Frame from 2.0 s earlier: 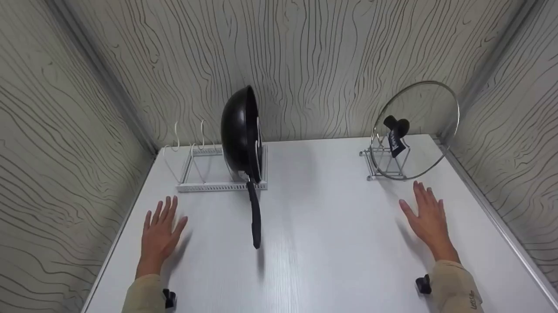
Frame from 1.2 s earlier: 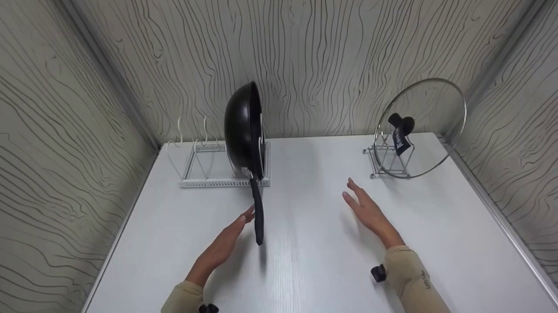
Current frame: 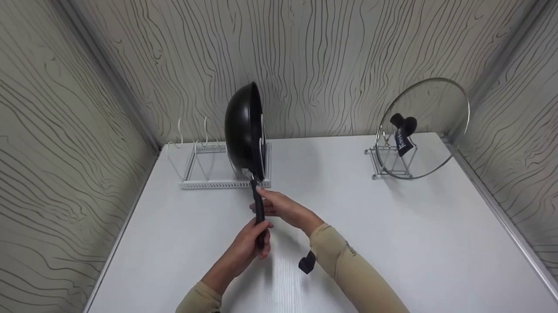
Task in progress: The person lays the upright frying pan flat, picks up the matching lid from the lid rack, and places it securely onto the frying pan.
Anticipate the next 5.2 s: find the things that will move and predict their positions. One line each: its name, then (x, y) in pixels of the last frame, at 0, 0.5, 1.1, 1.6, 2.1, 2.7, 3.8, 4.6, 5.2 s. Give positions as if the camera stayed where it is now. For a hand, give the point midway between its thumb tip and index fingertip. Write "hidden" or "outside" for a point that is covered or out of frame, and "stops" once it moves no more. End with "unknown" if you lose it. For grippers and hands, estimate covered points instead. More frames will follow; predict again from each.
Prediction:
black frying pan: (247, 136) (246, 135) (247, 135) (247, 135) (246, 132) (245, 128) (243, 121) stops
right hand: (263, 200) (255, 192) (256, 191) (256, 191) (255, 189) (254, 187) (253, 183) stops

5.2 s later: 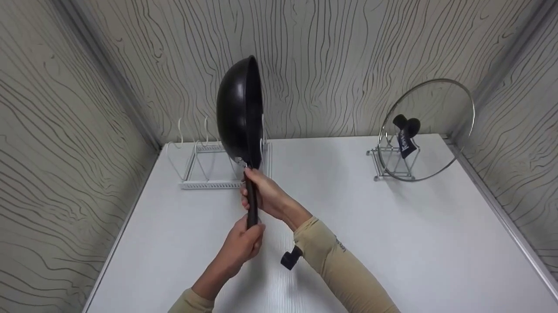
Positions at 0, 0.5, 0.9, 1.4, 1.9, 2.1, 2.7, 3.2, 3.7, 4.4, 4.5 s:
black frying pan: (242, 117) (241, 115) (241, 112) (239, 111) (238, 109) (238, 108) (238, 103) (237, 99) (237, 97) stops
right hand: (251, 182) (250, 180) (249, 179) (248, 178) (247, 176) (247, 176) (246, 174) (246, 171) stops

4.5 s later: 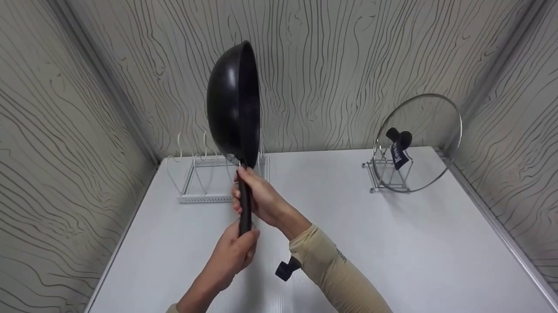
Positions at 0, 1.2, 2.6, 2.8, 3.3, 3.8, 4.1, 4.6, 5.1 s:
black frying pan: (235, 109) (247, 112) (262, 122) (263, 122) (268, 130) (274, 132) (277, 136) (278, 135) (282, 138)
left hand: (263, 242) (267, 243) (275, 246) (278, 244) (289, 237) (285, 240) (286, 242) (292, 239) (292, 235)
right hand: (244, 181) (251, 182) (263, 184) (266, 184) (272, 186) (273, 185) (275, 186) stops

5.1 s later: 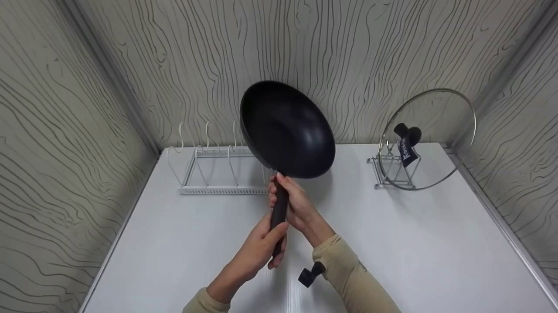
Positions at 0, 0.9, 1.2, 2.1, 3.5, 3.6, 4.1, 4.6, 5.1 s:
black frying pan: (287, 131) (296, 136) (300, 137) (309, 144) (313, 146) stops
left hand: (296, 232) (299, 235) (301, 233) (303, 231) (309, 230) (310, 231) (312, 236) stops
right hand: (282, 183) (287, 185) (289, 184) (295, 183) (302, 188) (301, 188) (304, 188) (305, 192) (304, 194)

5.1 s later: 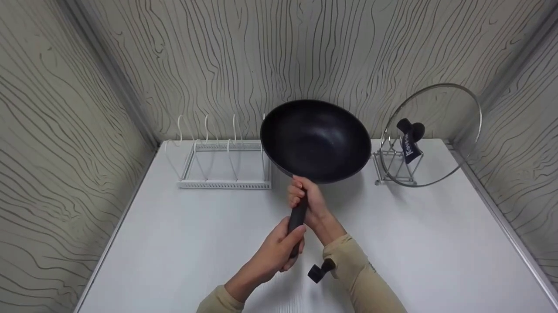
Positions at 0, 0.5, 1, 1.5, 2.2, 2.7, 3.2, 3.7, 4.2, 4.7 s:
black frying pan: (315, 143) (315, 145) (315, 146) (315, 147) (317, 149) (317, 150) (316, 151) (316, 154) stops

